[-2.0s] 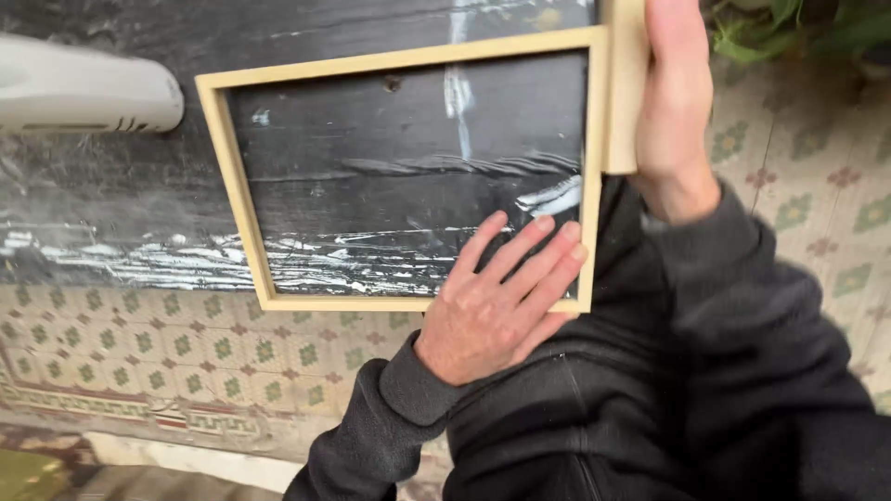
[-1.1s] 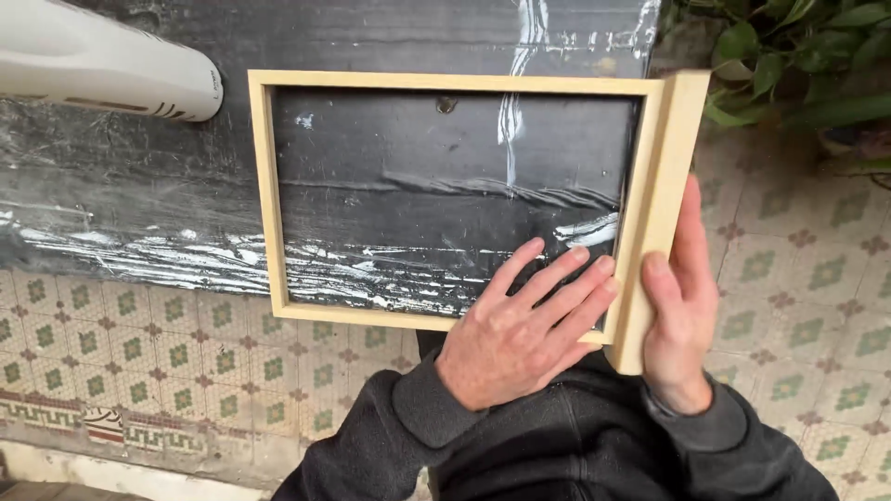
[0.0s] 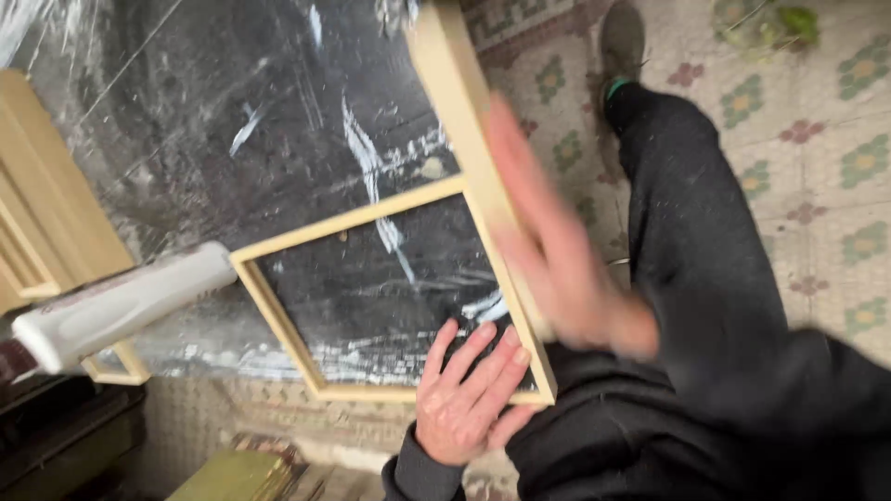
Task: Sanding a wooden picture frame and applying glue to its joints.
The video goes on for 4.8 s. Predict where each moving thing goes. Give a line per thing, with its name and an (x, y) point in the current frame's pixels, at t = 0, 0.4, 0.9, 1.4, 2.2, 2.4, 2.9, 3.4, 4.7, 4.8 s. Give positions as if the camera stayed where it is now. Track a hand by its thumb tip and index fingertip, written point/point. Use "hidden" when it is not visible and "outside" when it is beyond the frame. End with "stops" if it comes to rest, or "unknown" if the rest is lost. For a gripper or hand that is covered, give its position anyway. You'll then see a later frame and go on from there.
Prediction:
long wooden sanding block: (480, 160) (534, 318) (521, 281) (557, 297) (478, 265) (532, 391) (525, 396) (535, 368) hidden hidden
left hand: (537, 404)/(521, 350) (538, 405)/(523, 358) (542, 421)/(528, 369) (535, 396)/(515, 338) (550, 394)/(512, 334) (547, 403)/(507, 344) (542, 396)/(506, 339) (557, 403)/(513, 342) (530, 416)/(507, 356) (532, 415)/(509, 353)
right hand: (508, 258)/(508, 163) (552, 375)/(550, 297) (550, 340)/(543, 264) (556, 333)/(570, 242) (518, 346)/(525, 280) (542, 420)/(521, 371) (535, 424)/(512, 387) (534, 397)/(554, 325) unknown

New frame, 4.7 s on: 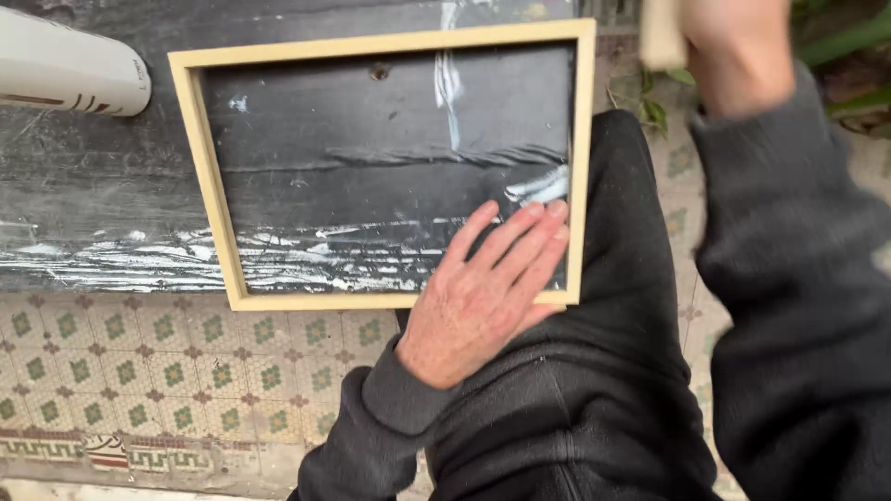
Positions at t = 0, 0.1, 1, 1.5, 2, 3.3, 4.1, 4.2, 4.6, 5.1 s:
long wooden sanding block: hidden hidden (606, 239) (608, 219) (596, 210) (677, 170) (686, 179) (679, 185) (674, 190) (672, 191)
left hand: (547, 311)/(563, 221) (548, 311)/(561, 221) (557, 302)/(562, 222) (563, 304)/(563, 226) (554, 319)/(562, 238) (561, 254)/(565, 255) (520, 296)/(533, 185) (505, 286)/(525, 211) (529, 336)/(544, 315) (574, 272)/(557, 232)

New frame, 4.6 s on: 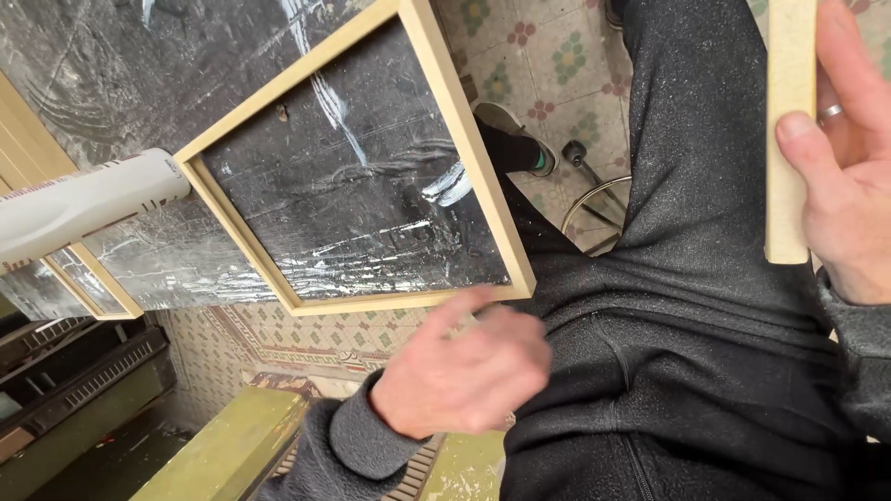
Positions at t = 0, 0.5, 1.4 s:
long wooden sanding block: (791, 111) (791, 111) (816, 80)
left hand: (526, 366)/(540, 344) (574, 292)/(534, 251) (392, 325)/(373, 300)
right hand: (782, 123)/(829, 24) (785, 118)/(826, 22) (811, 117)/(860, 24)

